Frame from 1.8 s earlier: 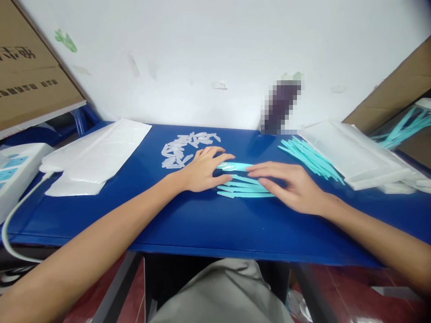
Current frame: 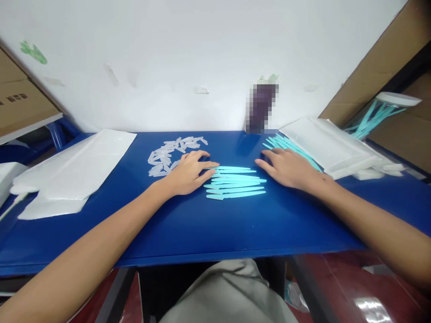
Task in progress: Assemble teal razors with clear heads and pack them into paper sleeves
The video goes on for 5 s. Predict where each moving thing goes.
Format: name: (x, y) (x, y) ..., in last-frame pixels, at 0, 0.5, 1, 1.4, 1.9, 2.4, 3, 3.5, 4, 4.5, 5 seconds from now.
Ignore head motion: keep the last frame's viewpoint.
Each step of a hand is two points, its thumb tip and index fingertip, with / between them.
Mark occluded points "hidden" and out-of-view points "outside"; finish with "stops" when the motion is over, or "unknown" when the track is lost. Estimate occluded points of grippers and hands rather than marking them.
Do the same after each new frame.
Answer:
bunch of teal razors: (235, 183) (235, 183) (235, 183) (235, 183) (235, 183) (229, 182) (225, 186) (225, 188) (225, 188) (226, 187) (227, 181)
teal razor: hidden (266, 149) (228, 159) (226, 160) (224, 166) hidden hidden hidden hidden hidden hidden
left hand: (215, 170)/(219, 167) (215, 169)/(219, 166) (217, 172)/(223, 167) (216, 171)/(221, 164) (211, 166)/(218, 160) (221, 178)/(226, 163) (218, 175)/(226, 166) (217, 173)/(226, 166) (214, 171)/(223, 163) (212, 170)/(221, 162) (220, 175)/(225, 161)
right hand: (257, 160)/(262, 155) (255, 162)/(257, 153) (239, 187)/(225, 172) (245, 181)/(232, 167) (243, 187)/(231, 175) (242, 188)/(229, 173) (243, 205)/(224, 190) (243, 200)/(225, 183) (242, 197)/(226, 181) (241, 192)/(226, 177) (240, 191)/(226, 177)

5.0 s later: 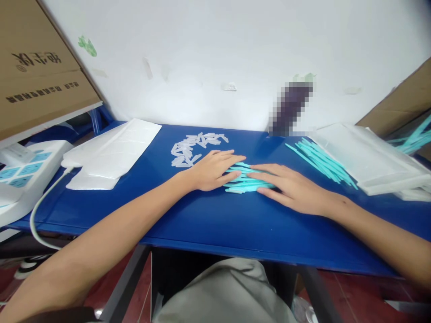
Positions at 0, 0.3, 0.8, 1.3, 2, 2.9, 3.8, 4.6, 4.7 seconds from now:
clear razor head cap: hidden hidden hidden (195, 157) (227, 167) hidden hidden hidden hidden
left hand: (240, 173)/(245, 159) (206, 154)/(205, 145) (196, 144)/(198, 139) (195, 159)/(191, 159) (227, 169)/(219, 171) (250, 177)/(249, 172) (216, 161)/(233, 158) (210, 167)/(215, 163) (209, 165)/(217, 160)
right hand: (259, 191)/(245, 176) (263, 182)/(256, 178) (273, 171)/(265, 168) (276, 168)/(270, 172) (270, 170)/(267, 174) (268, 177)/(257, 172) (270, 169)/(267, 171) (275, 175)/(266, 172) (275, 172)/(265, 173)

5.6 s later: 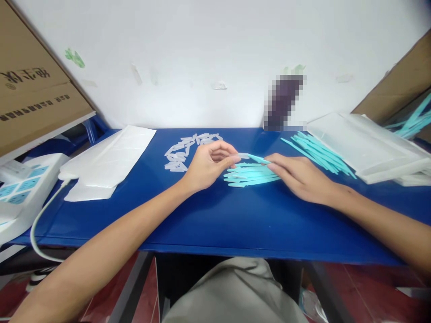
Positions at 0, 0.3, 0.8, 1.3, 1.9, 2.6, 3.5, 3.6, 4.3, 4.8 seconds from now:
teal razor: (260, 160) (257, 167) (253, 158) (250, 152) stops
clear razor head cap: (243, 156) (247, 165) hidden hidden hidden hidden hidden hidden hidden hidden
clear razor head cap: hidden hidden hidden hidden hidden (220, 160) (237, 159) (241, 162) (246, 166) hidden
left hand: (245, 159)/(236, 157) (253, 167)/(242, 168) (207, 150)/(204, 155) (210, 157)/(213, 146) (213, 155)/(217, 147) (219, 163)/(226, 159) (239, 163)/(235, 162) (242, 165)/(237, 164) (247, 168)/(244, 170) (230, 152)/(238, 148)
right hand: (268, 166)/(261, 170) (267, 171)/(254, 170) (270, 160)/(257, 148) (268, 164)/(260, 161) (260, 174)/(250, 161) (267, 168)/(259, 165) (265, 165)/(253, 161) (266, 166)/(253, 162) (266, 168)/(251, 164) (264, 165)/(254, 158)

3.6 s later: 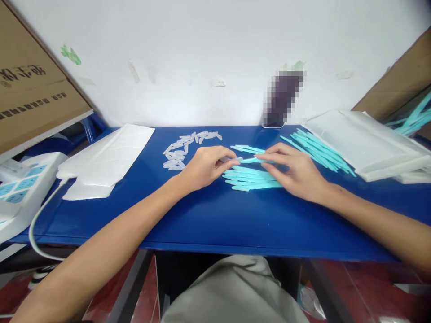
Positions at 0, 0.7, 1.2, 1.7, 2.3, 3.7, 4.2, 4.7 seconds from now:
teal razor: hidden hidden hidden (250, 169) (254, 166) (256, 158) hidden hidden
teal razor: hidden hidden hidden hidden hidden (252, 170) (263, 155) (260, 154)
clear razor head cap: hidden hidden hidden (234, 158) (244, 164) hidden hidden hidden
clear razor head cap: hidden hidden hidden hidden hidden (223, 161) (226, 158) (230, 154)
left hand: (240, 163)/(236, 162) (245, 166)/(243, 168) (228, 150)/(236, 146) (234, 161)/(230, 160) (246, 165)/(243, 165) (219, 160)/(221, 162) (227, 158)/(226, 159) (228, 154)/(230, 152)
right hand: (265, 164)/(251, 160) (264, 166)/(249, 162) (263, 163)/(253, 156) (263, 170)/(261, 172) (262, 165)/(255, 166) (268, 168)/(257, 169) (270, 167)/(282, 175) (272, 157)/(264, 155)

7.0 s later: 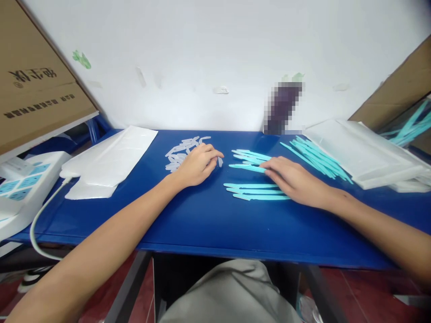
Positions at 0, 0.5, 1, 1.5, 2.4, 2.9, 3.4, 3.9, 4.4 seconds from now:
teal razor: (251, 168) (255, 161) (256, 161) (257, 161) (258, 158) hidden hidden hidden hidden
teal razor: hidden (255, 172) (255, 172) (255, 172) (255, 172) (255, 165) (251, 164) stops
clear razor head cap: (220, 161) (224, 168) (229, 159) (232, 156) hidden hidden hidden hidden hidden
clear razor head cap: hidden hidden hidden hidden (210, 168) (224, 170) (229, 162) (237, 165) hidden
left hand: (216, 158)/(223, 159) (219, 166)/(219, 169) (223, 159)/(223, 163) (229, 159)/(228, 157) (217, 172)/(215, 165) (221, 171)/(226, 171) (225, 163)/(229, 163) (235, 168)/(236, 167) (216, 165)/(215, 156)
right hand: (267, 173)/(258, 172) (270, 167)/(264, 167) (271, 164)/(264, 165) (272, 163)/(265, 164) (271, 162)/(265, 161) (274, 161)/(265, 162) (265, 172)/(259, 170) (266, 173)/(256, 169) (268, 171)/(253, 156)

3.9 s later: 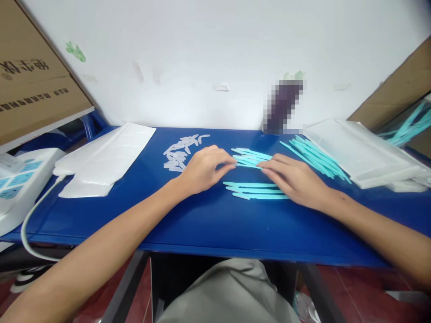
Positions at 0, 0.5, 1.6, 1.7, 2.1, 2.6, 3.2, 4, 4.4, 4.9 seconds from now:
teal razor: hidden (252, 184) (255, 181) (255, 180) (251, 161) (252, 165) (249, 164) (247, 163) hidden hidden
teal razor: hidden hidden (255, 192) (255, 192) (255, 192) (255, 192) (255, 192) (256, 179) (251, 173) (251, 168)
clear razor head cap: hidden hidden (223, 151) (223, 152) (228, 165) (230, 165) hidden hidden hidden hidden
clear razor head cap: hidden hidden hidden hidden hidden hidden hidden (218, 168) (225, 166) (231, 168)
left hand: (235, 166)/(236, 166) (215, 164)/(214, 154) (222, 156)/(214, 164) (220, 156)/(213, 167) (230, 167)/(214, 176) (226, 167)/(218, 174) (218, 158)/(215, 154) (217, 170)/(214, 170) (227, 170)/(225, 167) (229, 170)/(231, 171)
right hand: (266, 172)/(256, 168) (268, 170)/(253, 155) (264, 179)/(264, 179) (265, 179)/(267, 182) (271, 169)/(277, 175) (271, 169)/(265, 169) (267, 171)/(257, 163) (265, 179)/(266, 183) (267, 174)/(257, 172) (268, 170)/(259, 169)

